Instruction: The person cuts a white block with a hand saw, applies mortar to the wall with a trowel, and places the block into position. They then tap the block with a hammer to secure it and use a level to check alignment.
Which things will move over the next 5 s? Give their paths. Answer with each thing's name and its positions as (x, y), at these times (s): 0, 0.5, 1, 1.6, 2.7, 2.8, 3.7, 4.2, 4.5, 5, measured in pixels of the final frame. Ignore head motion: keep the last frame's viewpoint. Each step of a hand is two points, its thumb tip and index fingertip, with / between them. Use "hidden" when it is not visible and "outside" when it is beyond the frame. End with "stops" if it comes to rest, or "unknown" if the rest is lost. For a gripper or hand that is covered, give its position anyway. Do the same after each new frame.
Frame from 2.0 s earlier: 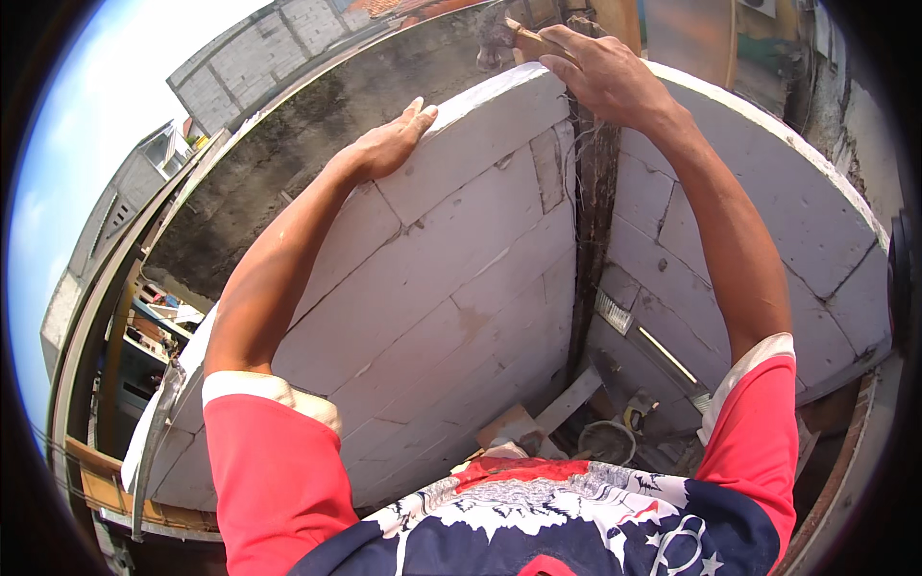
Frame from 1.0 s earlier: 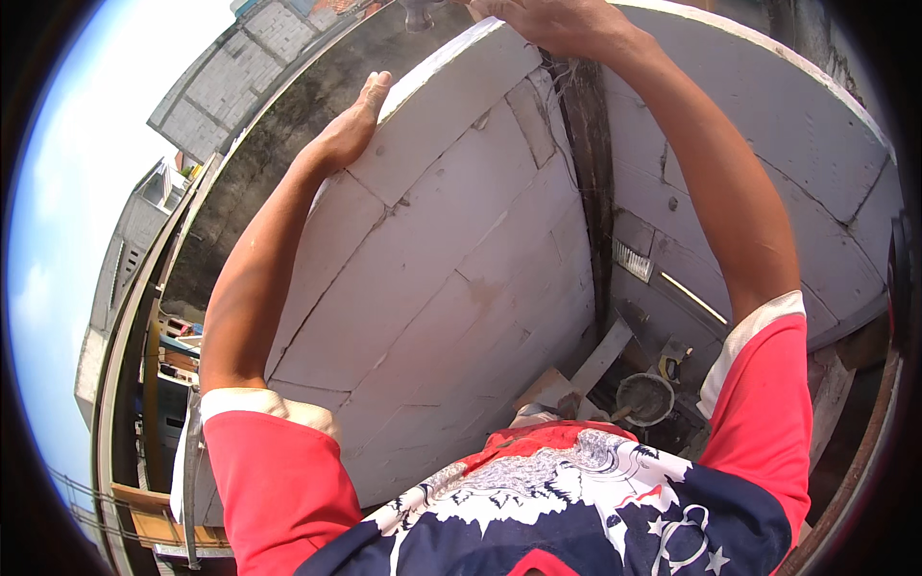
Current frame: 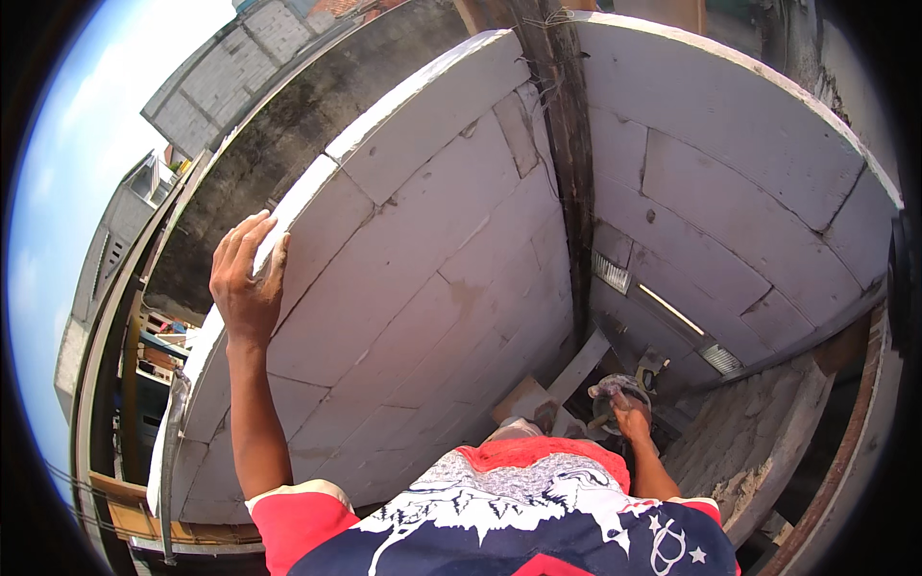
claw hammer with wooden handle: (617, 399) (633, 416) (630, 400) (595, 367) (560, 359) (533, 351) (744, 48) (715, 48) stops
left hand: (282, 241)/(275, 219) (264, 287)/(254, 271) (243, 314)/(231, 301) (276, 351)/(258, 347) (334, 379)/(318, 372) (377, 368)/(372, 360) (489, 233)/(490, 217) (483, 301)/(486, 293) (496, 318)/(499, 311) (478, 348)/(481, 341)
right hand: (613, 404)/(621, 401) (626, 424)/(634, 423) (625, 419)/(634, 413) (569, 395)/(579, 392) (560, 376)/(574, 374) (525, 365)/(540, 363) (727, 45)/(728, 35) (679, 3)/outside (575, 22)/(575, 14) (573, 11)/(578, 3)

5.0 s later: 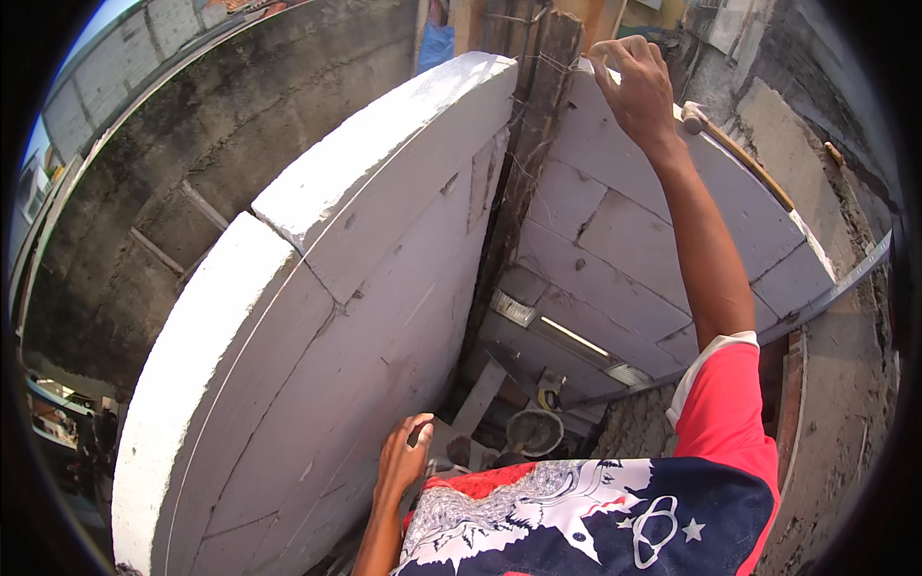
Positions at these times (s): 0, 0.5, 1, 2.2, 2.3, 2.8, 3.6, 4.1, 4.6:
right hand: (594, 61)/(598, 53) (577, 64)/(580, 66) (587, 65)/(588, 77) (594, 56)/(604, 52) (596, 58)/(603, 56) (593, 58)/(592, 63) (623, 48)/(614, 49) (601, 49)/(603, 60) (597, 56)/(601, 58)

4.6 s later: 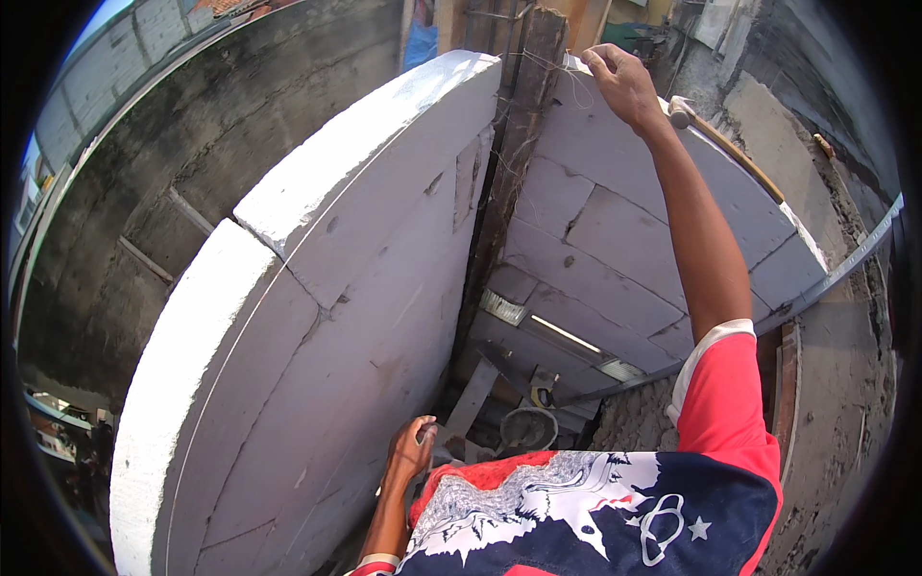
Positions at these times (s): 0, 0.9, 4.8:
right hand: (585, 53)/(590, 55) outside unknown

